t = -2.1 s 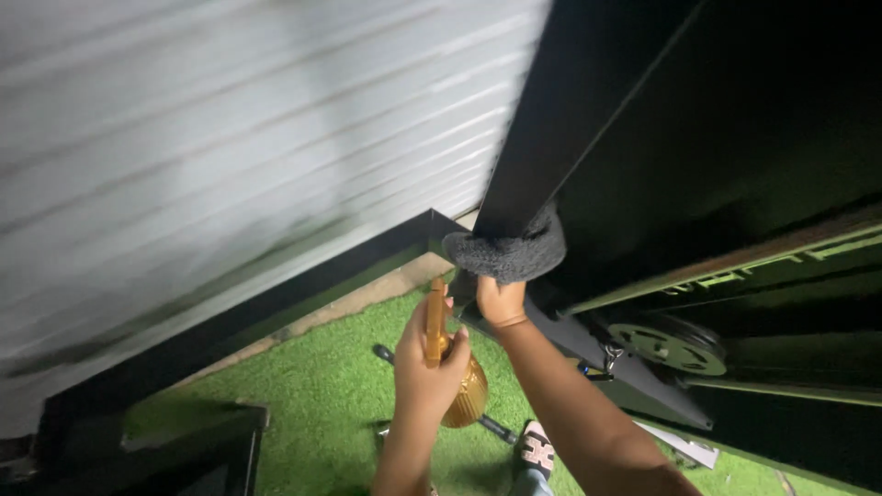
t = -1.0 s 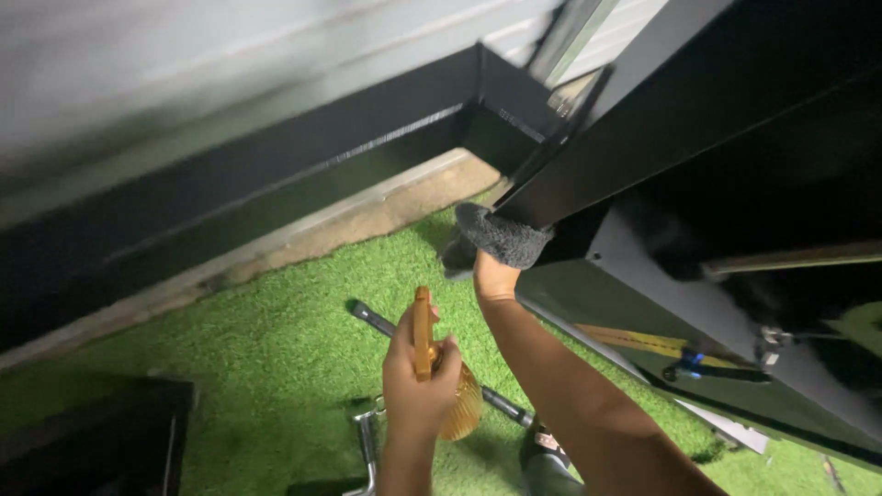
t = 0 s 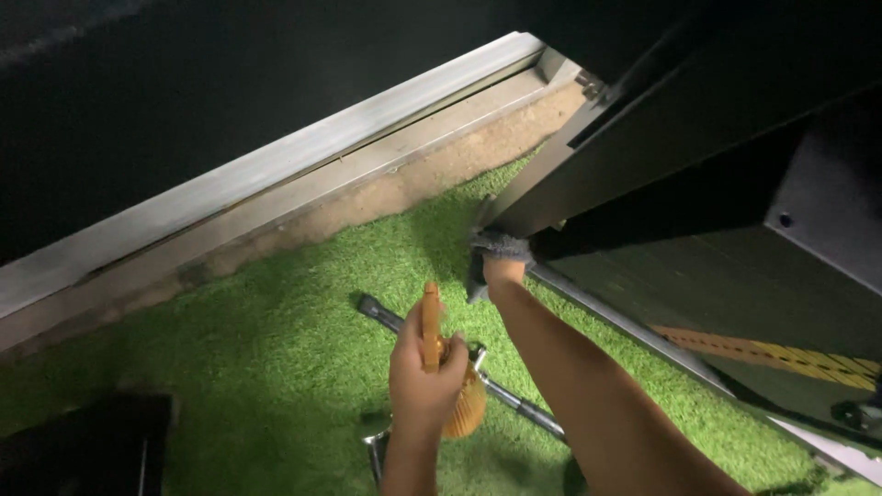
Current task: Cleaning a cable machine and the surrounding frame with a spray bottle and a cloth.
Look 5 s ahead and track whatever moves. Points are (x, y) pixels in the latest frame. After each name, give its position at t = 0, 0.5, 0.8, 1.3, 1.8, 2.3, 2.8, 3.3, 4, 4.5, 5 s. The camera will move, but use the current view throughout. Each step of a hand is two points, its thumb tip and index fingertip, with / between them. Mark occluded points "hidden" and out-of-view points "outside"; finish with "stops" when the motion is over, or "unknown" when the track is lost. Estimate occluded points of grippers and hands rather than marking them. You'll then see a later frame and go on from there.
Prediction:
gold spray bottle: (458, 386) (508, 418) outside hidden hidden hidden hidden hidden hidden hidden hidden
dark gray cloth: (496, 248) (517, 261) (654, 326) hidden hidden hidden hidden hidden hidden hidden hidden
left hand: (460, 337)/(432, 300) (522, 360)/(487, 298) (610, 419)/(599, 303) unknown
right hand: (489, 240)/(497, 227) (499, 291)/(540, 249) (677, 341)/(622, 253) unknown

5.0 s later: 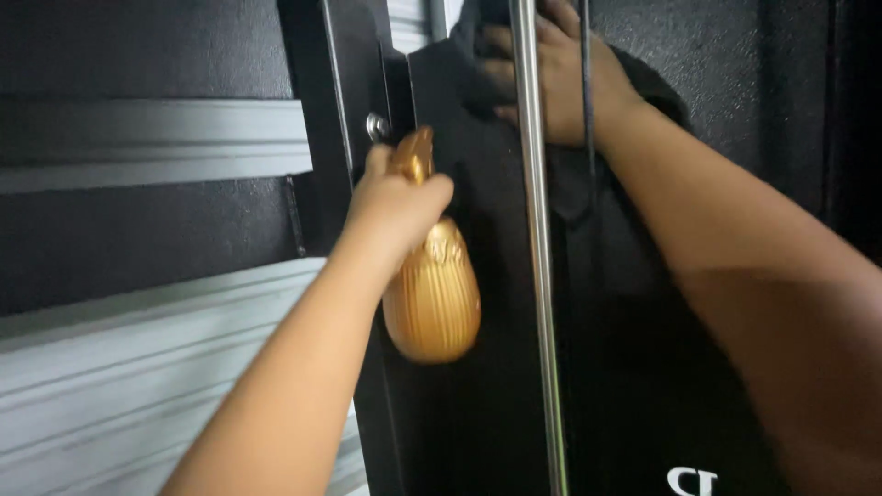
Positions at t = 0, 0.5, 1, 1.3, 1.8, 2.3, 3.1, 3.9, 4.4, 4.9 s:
gold spray bottle: (433, 259) (429, 301) (439, 293) (440, 298) (450, 318) (462, 323) (470, 337) (492, 338) (520, 327) (489, 343)
dark gray cloth: (551, 83) (499, 135) (573, 83) (626, 66) (628, 58) (653, 98) (604, 184) (772, 92) (686, 96) (635, 90)
left hand: (439, 187)/(401, 163) (435, 234)/(406, 206) (443, 229)/(416, 199) (444, 232)/(418, 199) (457, 250)/(433, 212) (468, 257)/(450, 222) (478, 273)/(462, 226) (502, 258)/(487, 212) (523, 255)/(503, 224) (488, 274)/(468, 239)
right hand: (501, 108)/(491, 64) (470, 196)/(432, 168) (499, 102)/(496, 61) (565, 62)/(588, 14) (553, 64)/(593, 19) (592, 118)/(636, 72) (564, 227)/(561, 189) (800, 72)/outside (607, 144)/(594, 105) (553, 147)/(551, 90)

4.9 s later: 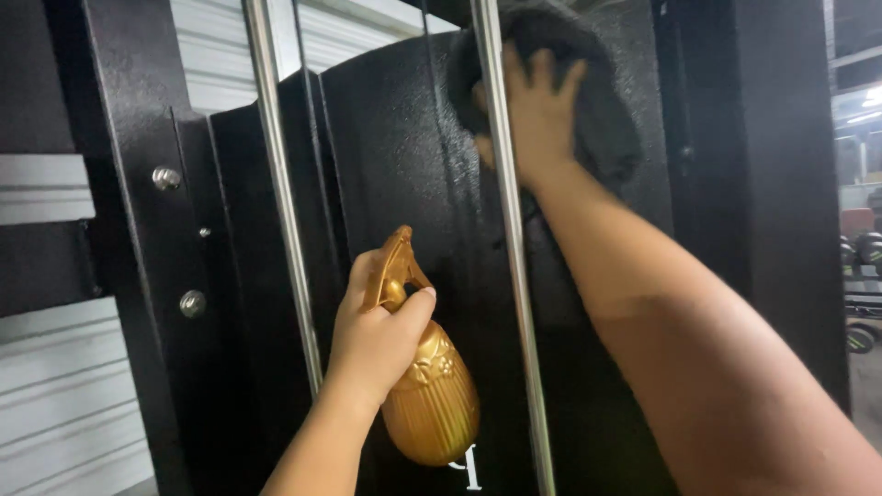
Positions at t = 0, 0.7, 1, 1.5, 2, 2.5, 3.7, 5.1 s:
gold spray bottle: (427, 361) (495, 390) (541, 417) (617, 444) outside outside outside outside
dark gray cloth: (558, 96) (688, 104) (753, 185) (779, 364) outside outside (672, 418) (660, 452)
left hand: (424, 288)/(401, 250) (497, 316)/(473, 274) (549, 339)/(523, 293) (636, 375)/(613, 312) (651, 468)/(626, 406) outside outside outside
right hand: (482, 148)/(479, 90) (629, 114)/(669, 78) (688, 200)/(740, 172) (732, 409)/(722, 363) (796, 284)/(862, 252) outside (686, 474)/(657, 422) (659, 471)/(646, 432)

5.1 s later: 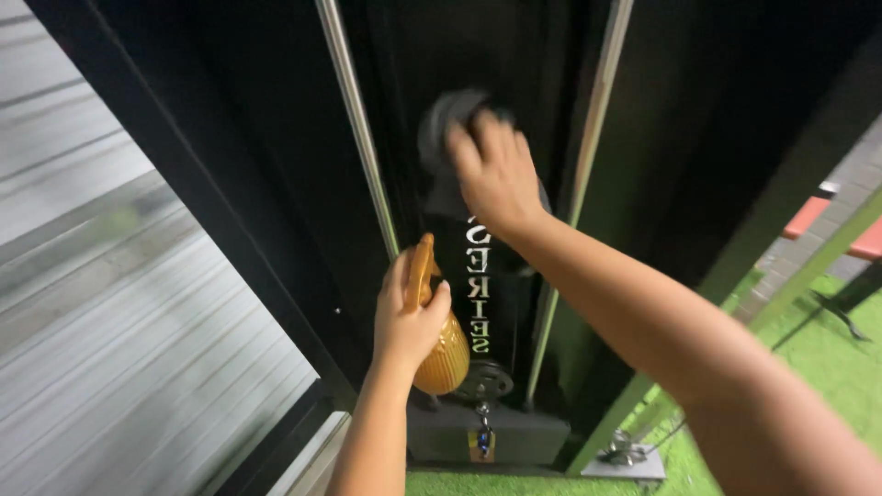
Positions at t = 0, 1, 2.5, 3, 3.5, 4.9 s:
gold spray bottle: (438, 333) (409, 331) (393, 347) (366, 355) (379, 368) (422, 399)
dark gray cloth: (466, 145) (445, 204) (352, 132) (351, 227) (356, 226) (392, 307)
left hand: (444, 285)/(418, 247) (407, 286)/(384, 254) (389, 303)/(364, 274) (359, 312)/(330, 289) (372, 329)/(340, 309) (420, 373)/(391, 362)
right hand: (467, 164)/(450, 128) (446, 229)/(429, 203) (372, 159)/(324, 138) (356, 250)/(337, 253) (358, 251)/(328, 236) (411, 317)/(384, 315)

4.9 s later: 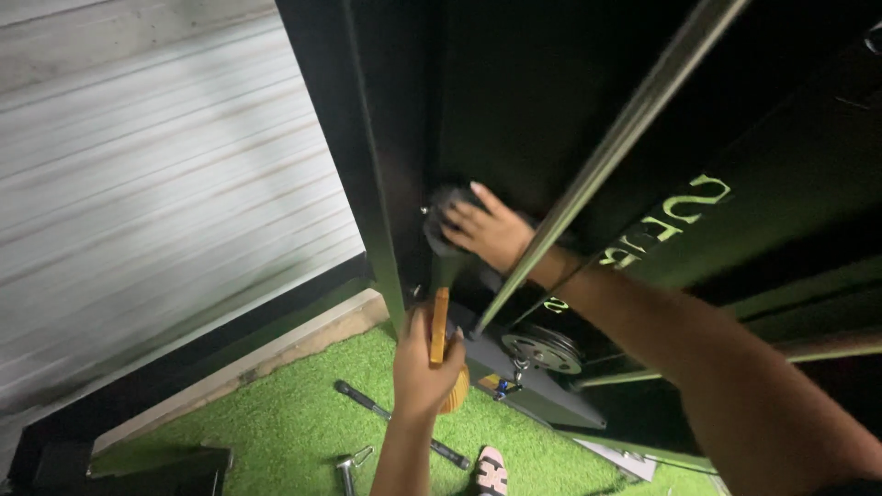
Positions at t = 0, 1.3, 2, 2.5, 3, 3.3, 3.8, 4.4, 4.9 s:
gold spray bottle: (448, 365) (452, 374) (477, 365) (512, 359) (519, 366) (526, 372) (558, 366) (610, 395) (635, 409)
dark gray cloth: (458, 223) (473, 277) (499, 248) (647, 187) (565, 268) (576, 280) (787, 317) (686, 298) (681, 328)
left hand: (459, 335)/(432, 303) (462, 347)/(438, 313) (491, 337)/(471, 307) (533, 335)/(516, 299) (542, 343)/(524, 304) (549, 347)/(532, 305) (587, 342)/(571, 298) (640, 370)/(626, 329) (657, 378)/(636, 335)
right hand: (474, 246)/(445, 228) (490, 296)/(489, 287) (525, 267)/(508, 245) (615, 217)/(621, 184) (552, 286)/(543, 266) (574, 313)/(571, 305) (770, 342)/(799, 319) (675, 311)/(672, 303) (659, 331)/(647, 318)

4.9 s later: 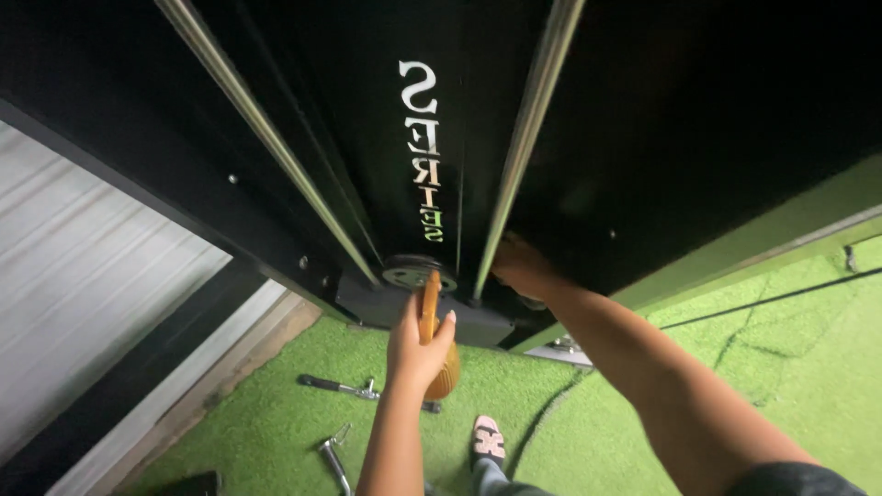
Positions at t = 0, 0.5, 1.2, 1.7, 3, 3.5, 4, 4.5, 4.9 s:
gold spray bottle: (440, 350) (453, 348) (437, 357) (411, 349) hidden hidden hidden hidden hidden
dark gray cloth: (513, 259) (557, 186) (518, 274) (452, 264) outside hidden hidden hidden hidden
left hand: (452, 315)/(428, 283) (467, 315)/(445, 282) (452, 326)/(424, 294) (429, 322)/(411, 278) unknown
right hand: (496, 269)/(482, 260) (523, 215)/(556, 187) (517, 276)/(553, 264) (458, 283)/(484, 239) outside unknown

